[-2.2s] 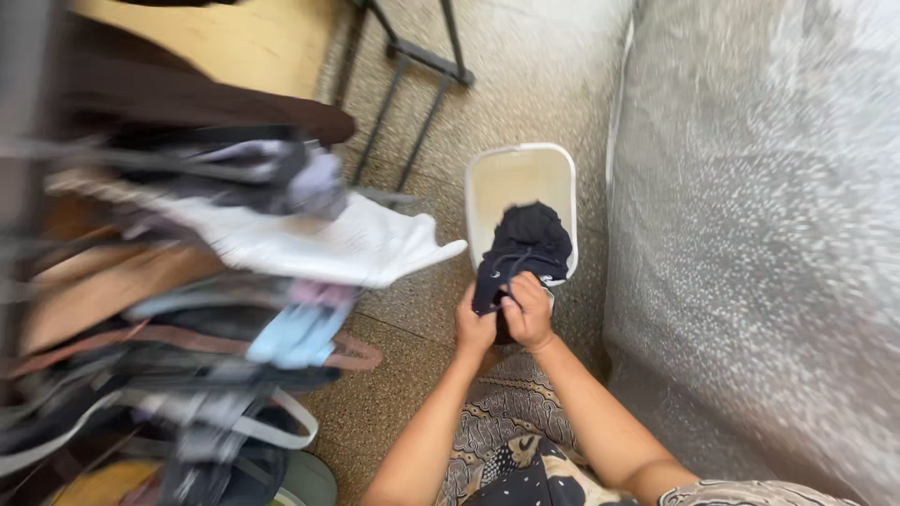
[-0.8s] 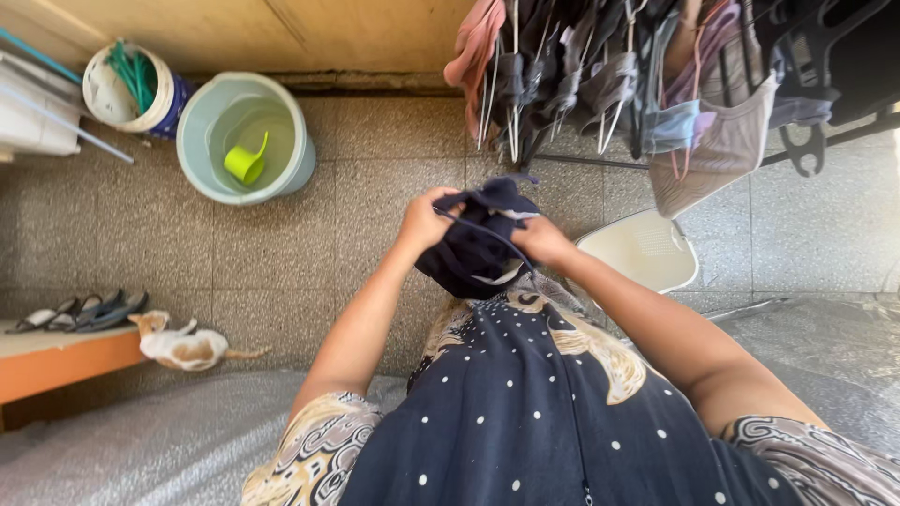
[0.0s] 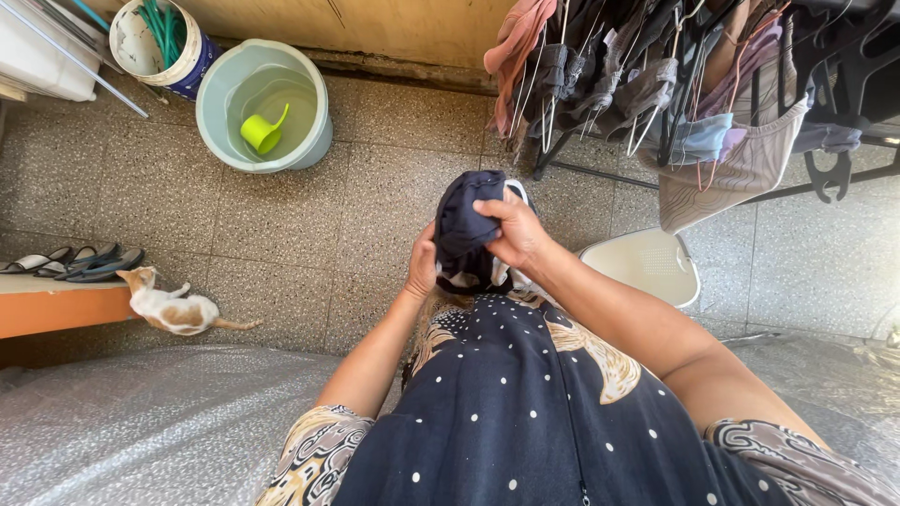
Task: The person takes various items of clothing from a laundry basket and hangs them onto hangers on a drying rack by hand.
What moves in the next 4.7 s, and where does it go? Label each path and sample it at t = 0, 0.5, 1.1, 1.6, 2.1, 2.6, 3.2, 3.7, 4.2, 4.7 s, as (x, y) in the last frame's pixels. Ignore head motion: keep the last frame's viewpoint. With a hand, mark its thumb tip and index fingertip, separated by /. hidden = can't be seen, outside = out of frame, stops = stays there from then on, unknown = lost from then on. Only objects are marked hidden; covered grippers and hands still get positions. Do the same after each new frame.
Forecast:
navy shorts with white pockets: (475, 232) (480, 209) (450, 170) (502, 215) (464, 191) (469, 172) (493, 185) (478, 200) (515, 227) (484, 238)
left hand: (426, 243)/(450, 221) (416, 168)/(439, 168) (384, 172)/(364, 168) (404, 187)/(428, 196) (382, 173)/(407, 154) (493, 253)/(480, 188) (433, 153)/(458, 135) (459, 196)/(479, 192) (510, 247)/(541, 234) (449, 206)/(457, 215)
right hand: (477, 207)/(477, 192) (541, 172)/(557, 142) (480, 109)/(456, 108) (601, 164)/(571, 140) (604, 245)/(601, 211) (471, 200)/(469, 179) (499, 146)/(498, 136) (522, 173)/(525, 156) (495, 187)/(489, 174) (514, 235)/(502, 224)

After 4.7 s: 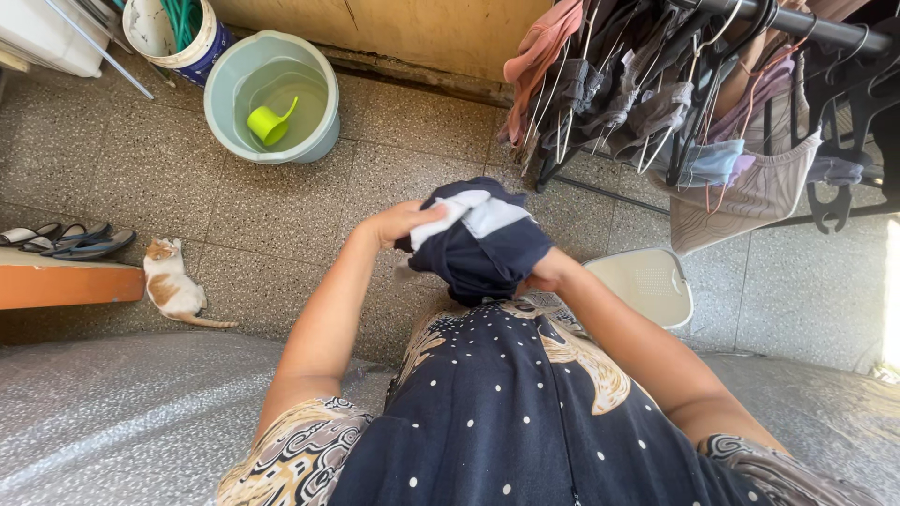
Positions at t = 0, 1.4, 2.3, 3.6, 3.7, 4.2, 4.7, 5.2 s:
navy shorts with white pockets: (478, 242) (492, 237) (525, 260) (491, 242) (490, 238) (481, 233) (465, 236) (500, 236)
black plastic hanger: hidden hidden hidden (695, 148) (737, 187) (762, 185) (518, 213) (511, 222)
left hand: (444, 210)/(451, 218) (452, 227)/(416, 212) (447, 242)/(439, 238) (456, 238)/(468, 221) (455, 233)/(471, 215) (469, 183)/(476, 189) (390, 209)/(407, 185) (437, 224)/(451, 195)
right hand: (507, 240)/(496, 229) (522, 222)/(521, 195) (620, 239)/(617, 221) (737, 198)/(746, 172) (790, 238)/(789, 214) (692, 237)/(692, 233) (574, 220)/(560, 227) (533, 221)/(535, 189)

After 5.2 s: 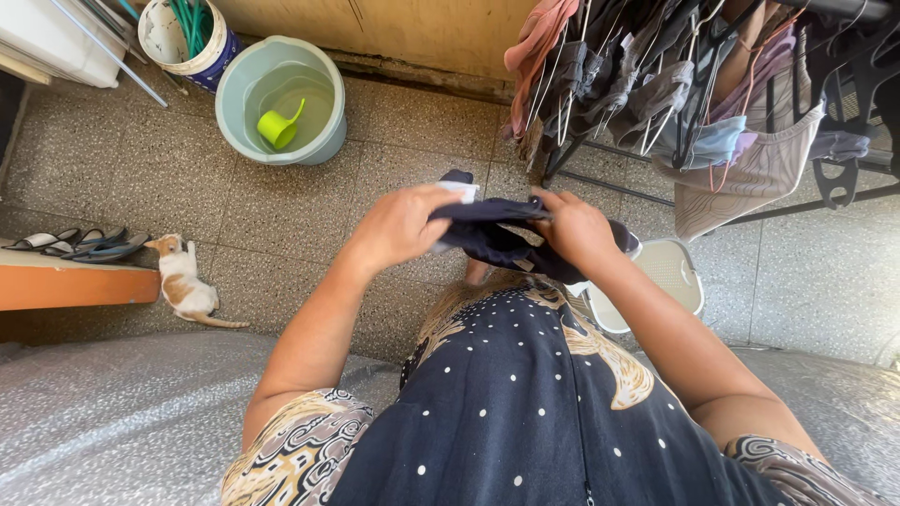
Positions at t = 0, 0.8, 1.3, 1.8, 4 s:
navy shorts with white pockets: (506, 236) (477, 241) (462, 218) (573, 263) (879, 129)
black plastic hanger: (517, 222) (509, 232) (479, 188) (568, 197) (843, 84)
left hand: (445, 224)/(458, 196) (407, 201)/(418, 193) (385, 204)/(394, 189) (491, 239)/(495, 224) (532, 153)/(535, 134)
right hand: (538, 222)/(540, 191) (556, 243)/(533, 225) (563, 244)/(562, 226) (658, 267)/(645, 248) unknown

